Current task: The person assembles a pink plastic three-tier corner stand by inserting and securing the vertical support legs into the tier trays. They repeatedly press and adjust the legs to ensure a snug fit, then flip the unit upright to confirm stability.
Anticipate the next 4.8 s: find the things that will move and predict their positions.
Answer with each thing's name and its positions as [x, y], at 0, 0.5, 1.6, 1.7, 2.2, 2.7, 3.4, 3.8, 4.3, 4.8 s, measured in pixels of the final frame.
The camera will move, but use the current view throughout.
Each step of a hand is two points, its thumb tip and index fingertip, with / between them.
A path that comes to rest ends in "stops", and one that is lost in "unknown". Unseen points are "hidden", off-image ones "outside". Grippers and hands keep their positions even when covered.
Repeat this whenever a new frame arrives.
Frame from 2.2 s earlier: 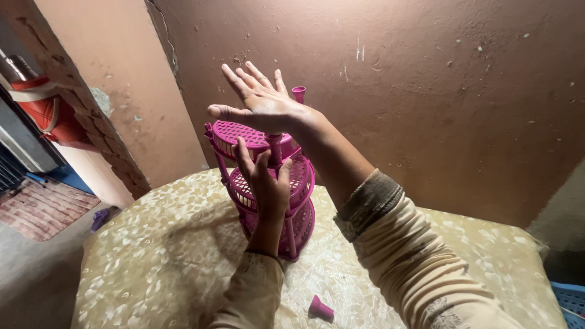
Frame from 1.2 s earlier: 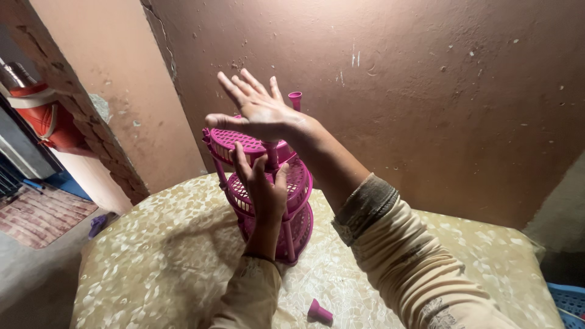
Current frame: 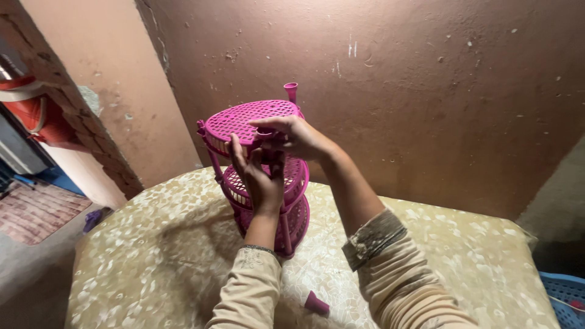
left hand: [280, 149]/[264, 140] [276, 150]/[267, 150] [274, 145]/[265, 143] [275, 147]/[264, 139] [277, 150]/[268, 144] [280, 152]/[273, 150] [277, 149]/[264, 143] [278, 150]/[266, 149] stops
right hand: [266, 148]/[249, 123] [263, 139]/[265, 122] [263, 138]/[262, 118] [264, 141]/[258, 109] [259, 135]/[259, 122] [258, 135]/[257, 125] [263, 129]/[254, 121] [263, 133]/[255, 122] [270, 131]/[263, 98] [268, 130]/[260, 95]

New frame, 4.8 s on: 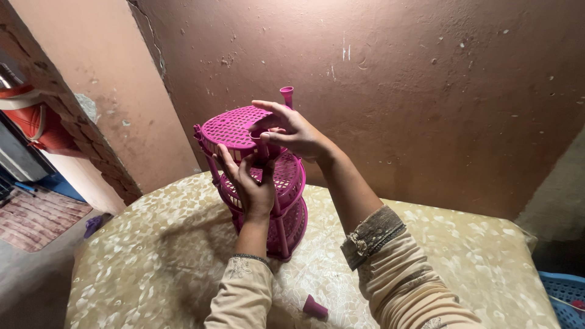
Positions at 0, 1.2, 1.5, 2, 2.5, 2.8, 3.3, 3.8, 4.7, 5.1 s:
left hand: [275, 158]/[262, 156] [272, 157]/[253, 148] [275, 159]/[263, 156] [273, 159]/[259, 156] [273, 158]/[255, 154] [270, 158]/[260, 155] [273, 160]/[260, 157] [275, 156]/[260, 156] stops
right hand: [262, 136]/[253, 102] [258, 134]/[247, 112] [259, 137]/[250, 123] [262, 137]/[252, 114] [259, 132]/[249, 109] [258, 137]/[253, 112] [261, 136]/[253, 112] [253, 140]/[250, 121] [255, 140]/[252, 127] [257, 141]/[253, 127]

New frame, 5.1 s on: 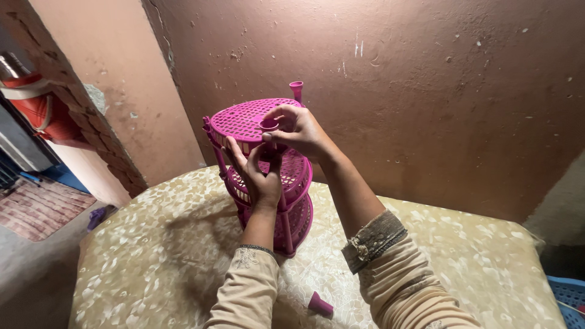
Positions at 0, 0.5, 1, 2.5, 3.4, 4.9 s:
left hand: [280, 151]/[269, 146] [280, 153]/[266, 149] [279, 154]/[270, 151] [277, 158]/[255, 138] [278, 151]/[270, 148] [275, 152]/[263, 145]
right hand: [267, 135]/[263, 121] [268, 123]/[256, 115] [277, 119]/[263, 106] [243, 98]/[244, 65] [196, 77]/[206, 34] [245, 86]/[244, 61]

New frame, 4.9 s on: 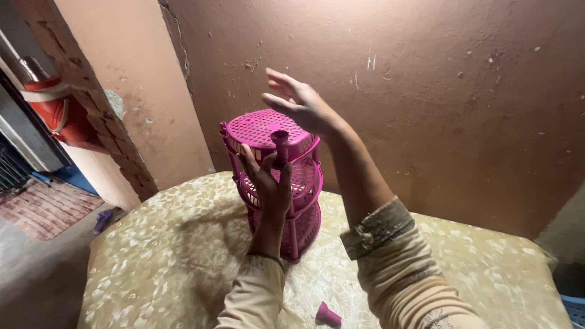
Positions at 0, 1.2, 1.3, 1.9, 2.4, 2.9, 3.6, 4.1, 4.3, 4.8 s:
left hand: [292, 162]/[281, 155] [296, 160]/[275, 143] [296, 160]/[283, 148] [295, 160]/[284, 153] [293, 161]/[279, 145] [293, 160]/[281, 150] [292, 161]/[283, 153] [293, 161]/[279, 150] [293, 162]/[279, 150] [295, 161]/[275, 148]
right hand: [270, 98]/[268, 75] [286, 140]/[279, 125] [285, 139]/[279, 125] [285, 138]/[278, 119] [284, 136]/[275, 119] [275, 141]/[280, 129] [276, 139]/[278, 134] [285, 136]/[277, 117] [282, 137]/[275, 127] [287, 137]/[276, 122]

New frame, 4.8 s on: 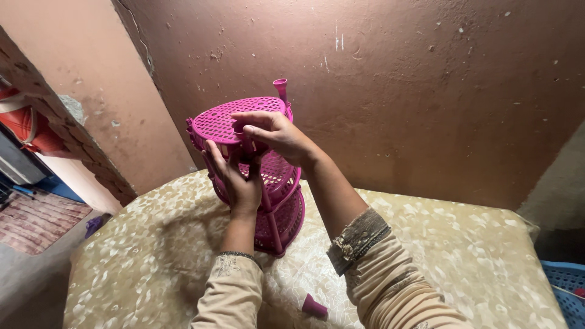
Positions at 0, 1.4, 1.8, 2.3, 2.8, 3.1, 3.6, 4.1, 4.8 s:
left hand: [260, 153]/[237, 141] [256, 154]/[248, 146] [260, 155]/[247, 145] [261, 155]/[245, 144] [260, 155]/[249, 149] [259, 156]/[235, 140] [261, 157]/[247, 147] [260, 155]/[246, 145] [260, 154]/[243, 140]

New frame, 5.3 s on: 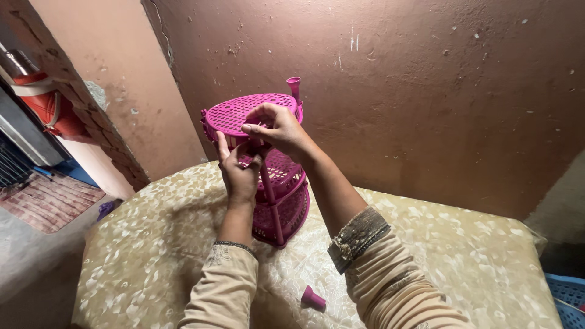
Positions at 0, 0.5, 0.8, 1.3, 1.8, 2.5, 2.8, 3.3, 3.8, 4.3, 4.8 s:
pink three-tier plastic stand: [262, 170] [262, 172] [258, 170] [256, 171] [253, 172] [244, 168] [241, 173] [240, 169] [242, 167] [240, 173] [290, 178]
pink flared plastic foot: [254, 133] [250, 135] [249, 135] [248, 138] [249, 139] [257, 133] [260, 133] [265, 133] [269, 133] [276, 116] [355, 114]
left hand: [261, 153]/[260, 144] [243, 144]/[234, 133] [270, 151]/[240, 127] [270, 151]/[242, 129] [269, 150]/[243, 127] [275, 163]/[238, 126] [267, 163]/[238, 125] [268, 168]/[240, 123] [254, 166]/[244, 124] [241, 159]/[211, 113] [228, 151]/[222, 116]
right hand: [244, 128]/[246, 121] [249, 120]/[240, 119] [250, 124]/[241, 117] [238, 133]/[251, 122] [242, 129]/[242, 120] [209, 43]/[236, 7] [205, 111]/[237, 81] [219, 114]/[240, 74] [254, 134]/[267, 120] [264, 117]/[265, 101] [349, 120]/[354, 88]

